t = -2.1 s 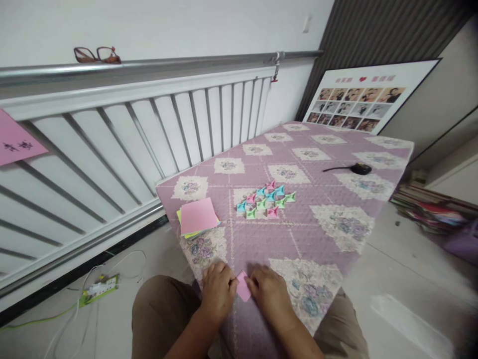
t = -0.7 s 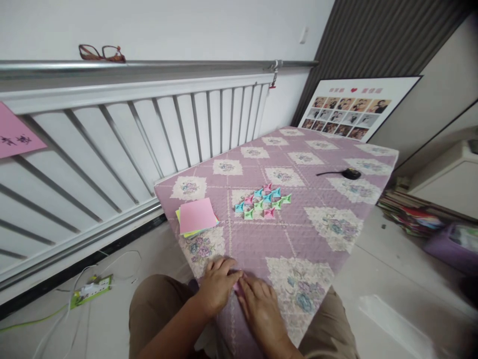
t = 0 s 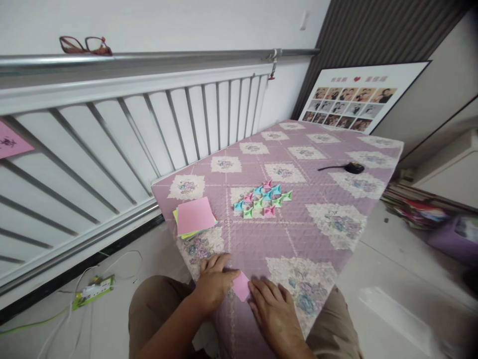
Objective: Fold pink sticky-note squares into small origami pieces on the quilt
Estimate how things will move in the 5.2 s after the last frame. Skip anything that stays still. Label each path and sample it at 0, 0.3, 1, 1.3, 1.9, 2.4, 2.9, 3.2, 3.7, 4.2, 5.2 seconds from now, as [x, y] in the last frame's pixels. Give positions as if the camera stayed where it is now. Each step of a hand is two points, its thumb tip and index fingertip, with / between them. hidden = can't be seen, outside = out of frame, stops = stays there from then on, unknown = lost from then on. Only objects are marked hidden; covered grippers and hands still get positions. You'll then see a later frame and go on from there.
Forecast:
small folded pink paper: [240, 286] [242, 286] [242, 288] [241, 282] [242, 285] [242, 293] [243, 294] [242, 297] [244, 296] [245, 296] [241, 296]
left hand: [232, 281]/[241, 273] [233, 282]/[241, 273] [237, 288]/[238, 286] [236, 287]/[237, 286] [237, 282]/[240, 287] [233, 287]/[235, 290] [236, 285]/[237, 289] [237, 288]/[236, 292] [236, 294]/[238, 294] [238, 307]/[249, 293] [230, 290]/[235, 290]
right hand: [256, 300]/[249, 284] [255, 299]/[250, 280] [249, 304]/[239, 282] [249, 294]/[240, 280] [247, 283]/[245, 291] [249, 289]/[247, 295] [250, 286]/[249, 293] [250, 288]/[251, 296] [253, 295]/[246, 298] [255, 295]/[248, 294] [251, 284]/[250, 267]

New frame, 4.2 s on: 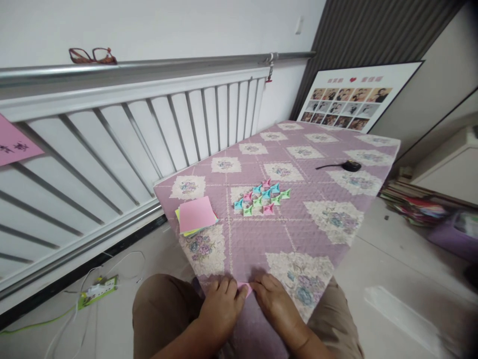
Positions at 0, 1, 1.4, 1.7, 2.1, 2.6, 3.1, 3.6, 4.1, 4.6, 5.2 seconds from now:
left hand: [239, 299]/[249, 286] [231, 283]/[236, 284] [230, 283]/[234, 283] [232, 282]/[233, 283] [232, 283]/[237, 283] [235, 287]/[237, 283] [236, 287]/[238, 287] [237, 287]/[241, 288] [236, 288]/[241, 290] [236, 287]/[240, 290] [235, 284]/[239, 288]
right hand: [255, 288]/[248, 288] [251, 278]/[250, 262] [251, 278]/[250, 264] [244, 282]/[244, 282] [245, 284]/[242, 280] [245, 286]/[241, 281] [244, 287]/[243, 290] [244, 286]/[247, 296] [246, 287]/[248, 297] [246, 287]/[249, 297] [252, 284]/[254, 293]

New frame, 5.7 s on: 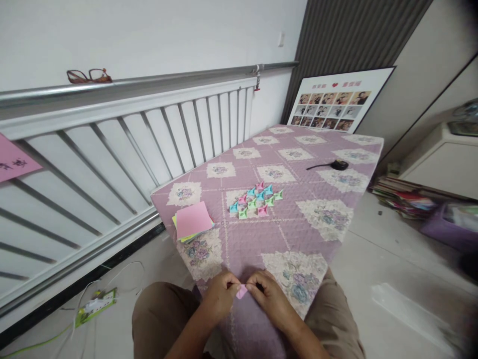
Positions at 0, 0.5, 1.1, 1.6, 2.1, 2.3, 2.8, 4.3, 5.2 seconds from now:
small folded pink paper: [242, 291] [243, 279] [243, 273] [241, 274] [242, 276] [243, 283] [246, 285] [241, 287] [243, 291]
left hand: [237, 287]/[240, 290] [237, 277]/[240, 282] [241, 278]/[242, 281] [244, 284]/[246, 283] [247, 285]/[246, 285] [245, 279]/[244, 283] [248, 283]/[246, 289] [240, 292]/[243, 292] [239, 298]/[242, 297]

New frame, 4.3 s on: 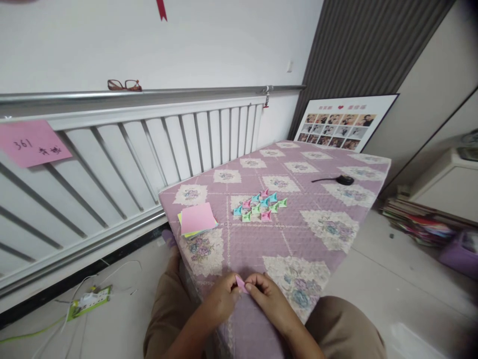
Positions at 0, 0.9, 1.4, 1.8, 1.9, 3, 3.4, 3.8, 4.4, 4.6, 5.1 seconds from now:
small folded pink paper: [240, 283] [243, 288] [244, 299] [238, 304] [239, 306] [244, 303] [244, 303] [241, 307] [241, 305] [242, 307] [243, 310]
left hand: [239, 290]/[242, 290] [237, 295]/[241, 294] [239, 305]/[243, 287] [236, 315]/[239, 288] [238, 317]/[241, 288] [246, 310]/[240, 297] [246, 312]/[242, 316] [245, 314]/[242, 318] [241, 311]/[235, 321] [243, 314]/[236, 323] [244, 316]/[242, 319]
right hand: [245, 282]/[246, 291] [246, 284]/[248, 292] [247, 294]/[249, 301] [248, 319]/[234, 319] [246, 320]/[237, 323] [245, 307]/[248, 316] [246, 306]/[250, 298] [244, 299]/[245, 305] [247, 300]/[253, 312] stops

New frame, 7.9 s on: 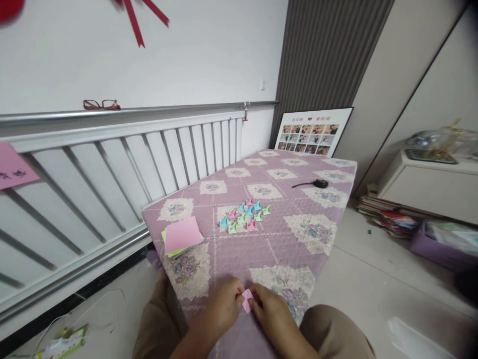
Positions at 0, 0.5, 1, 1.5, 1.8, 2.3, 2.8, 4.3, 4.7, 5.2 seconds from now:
left hand: [240, 296]/[244, 297] [237, 296]/[241, 294] [236, 295]/[241, 293] [241, 294]/[243, 295] [244, 295]/[245, 295] [243, 296]/[246, 300] [242, 299]/[243, 305] [238, 313]/[247, 300] [239, 319]/[249, 305] [239, 317]/[249, 305]
right hand: [254, 299]/[250, 299] [251, 299]/[247, 291] [250, 294]/[247, 292] [252, 295]/[249, 296] [255, 295]/[252, 298] [251, 295]/[249, 302] [250, 299]/[246, 305] [254, 294]/[258, 277] stops

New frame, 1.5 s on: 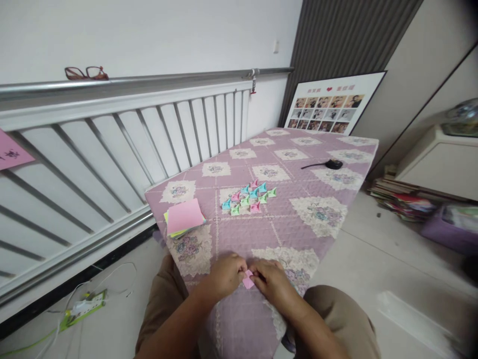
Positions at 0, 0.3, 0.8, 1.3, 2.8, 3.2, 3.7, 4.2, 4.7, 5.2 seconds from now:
left hand: [242, 273]/[245, 275] [245, 275]/[246, 275] [245, 276]/[247, 279] [244, 278]/[245, 283] [240, 291]/[249, 280] [241, 296]/[251, 284] [240, 295]/[251, 284] [238, 295]/[250, 284] [243, 279]/[243, 275] [244, 280]/[244, 274]
right hand: [254, 275]/[251, 276] [257, 276]/[253, 279] [253, 276]/[251, 281] [252, 279]/[247, 284] [256, 274]/[260, 259] [258, 276]/[261, 259] [260, 276]/[262, 257] [258, 274]/[258, 259] [257, 279]/[255, 268] [256, 281]/[251, 278]

